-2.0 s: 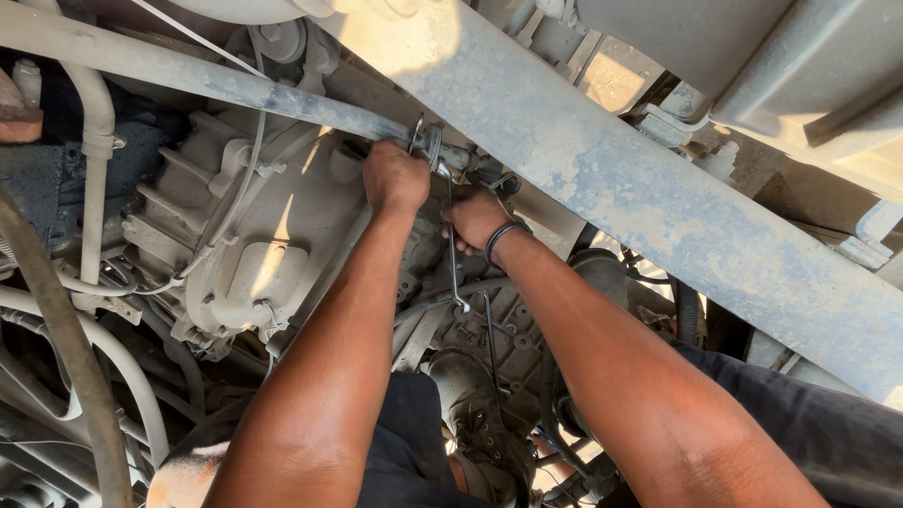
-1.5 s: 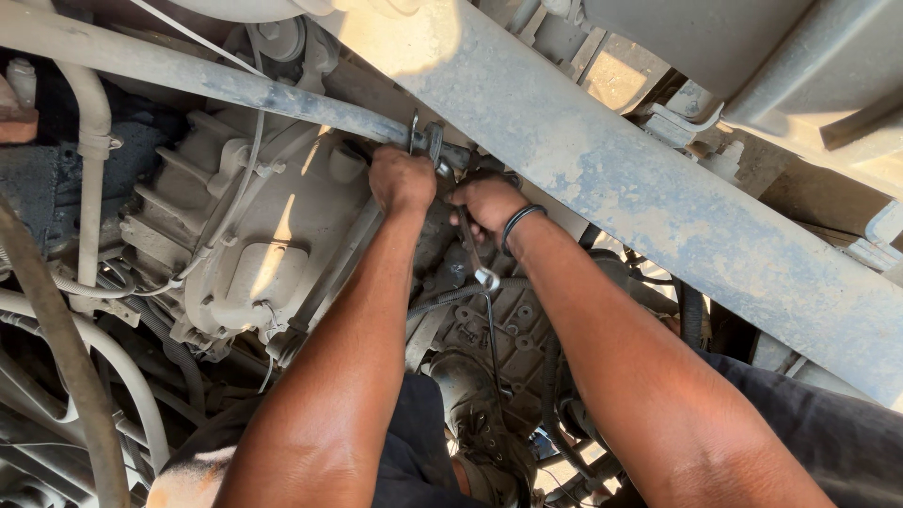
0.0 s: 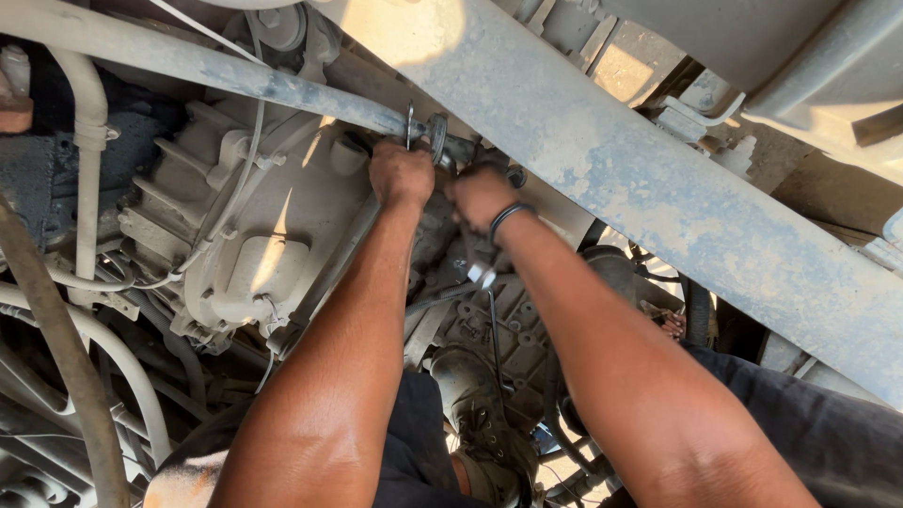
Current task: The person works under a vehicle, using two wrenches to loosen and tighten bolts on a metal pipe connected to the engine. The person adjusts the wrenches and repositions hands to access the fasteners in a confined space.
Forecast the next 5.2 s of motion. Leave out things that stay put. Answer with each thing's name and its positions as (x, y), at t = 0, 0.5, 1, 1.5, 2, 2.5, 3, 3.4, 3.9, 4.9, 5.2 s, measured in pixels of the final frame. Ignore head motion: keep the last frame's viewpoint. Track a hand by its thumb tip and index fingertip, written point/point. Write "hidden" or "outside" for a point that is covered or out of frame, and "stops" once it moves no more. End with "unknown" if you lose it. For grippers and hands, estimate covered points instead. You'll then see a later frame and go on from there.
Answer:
silver offset ring wrench: (466, 233) (452, 240) (444, 235) (449, 234) (455, 234) (445, 234) (461, 254) (453, 252) (475, 318) (470, 336) (470, 336)
short open-ended steel wrench: (409, 133) (407, 132) (404, 131) (404, 126) (408, 121) (409, 118) (406, 122) (416, 123) (415, 129) (428, 135) (425, 131)
left hand: (422, 144)/(396, 152) (428, 134)/(410, 153) (425, 142)/(411, 152) (424, 138)/(395, 149) (425, 141)/(406, 148) (425, 141)/(412, 146) (423, 143)/(404, 146) (424, 144)/(412, 150) (427, 141)/(410, 150) (441, 134)/(422, 155) (443, 127)/(432, 161)
right hand: (453, 189)/(458, 205) (462, 210)/(459, 209) (454, 238)/(457, 225) (451, 211)/(459, 208) (450, 214)/(462, 206) (453, 217)/(457, 209) (454, 208)/(463, 204) (449, 225)/(451, 238) (482, 325)/(480, 318) (452, 151)/(443, 169) (449, 144)/(440, 149)

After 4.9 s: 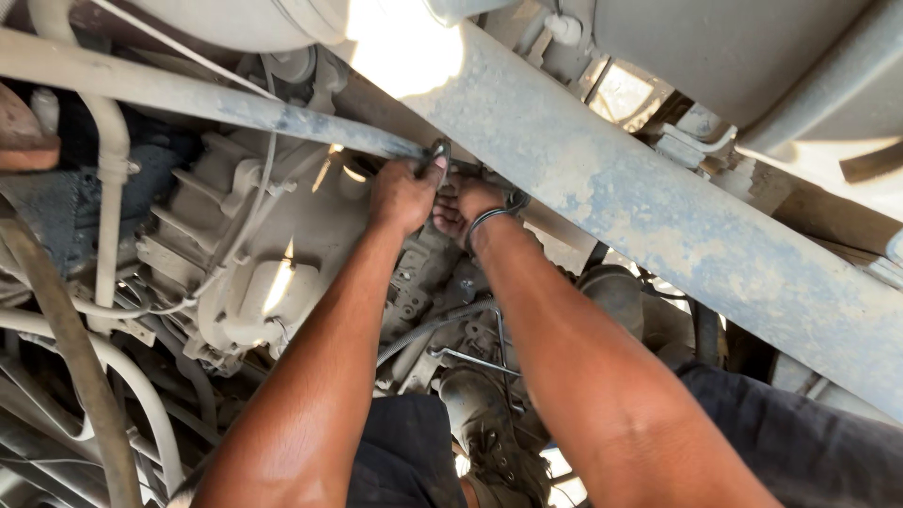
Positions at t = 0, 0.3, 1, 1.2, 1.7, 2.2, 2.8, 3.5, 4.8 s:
right hand: (454, 174)/(445, 191) (451, 168)/(442, 172) (450, 164)/(438, 171) (446, 167)/(441, 180) (452, 166)/(440, 168) (453, 172)/(441, 178) (459, 176)/(439, 179) (443, 163)/(441, 178) (462, 177)/(450, 179)

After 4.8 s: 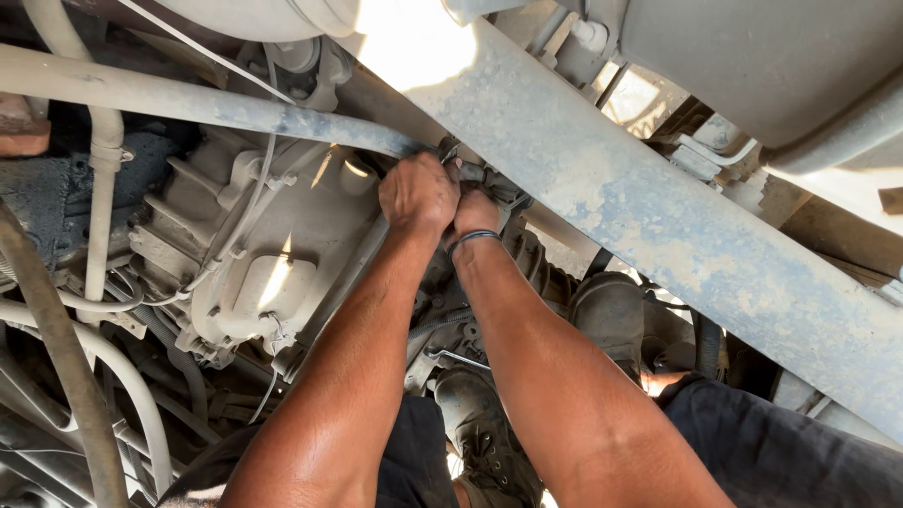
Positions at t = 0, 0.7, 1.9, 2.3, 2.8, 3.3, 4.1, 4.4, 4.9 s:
silver offset ring wrench: (470, 361) (470, 361) (467, 422) (435, 348) (356, 259) (395, 199) (401, 179) (412, 177) hidden
short open-ended steel wrench: (447, 154) (465, 222) (482, 346) (466, 294) (471, 280) (478, 267) (474, 214) (463, 196) hidden
left hand: (456, 160)/(437, 184) (465, 218)/(459, 205) (405, 260)/(407, 268) (448, 244)/(453, 235) (403, 197)/(406, 188) (414, 200)/(414, 185) (422, 199)/(418, 198) (420, 210)/(418, 205) (416, 186)/(420, 194)
right hand: (463, 177)/(451, 178) (460, 198)/(465, 213) (452, 357)/(459, 363) (440, 277)/(439, 292) (450, 255)/(445, 268) (461, 240)/(456, 245) (468, 226)/(457, 227) (464, 197)/(459, 192) (452, 196)/(459, 198)

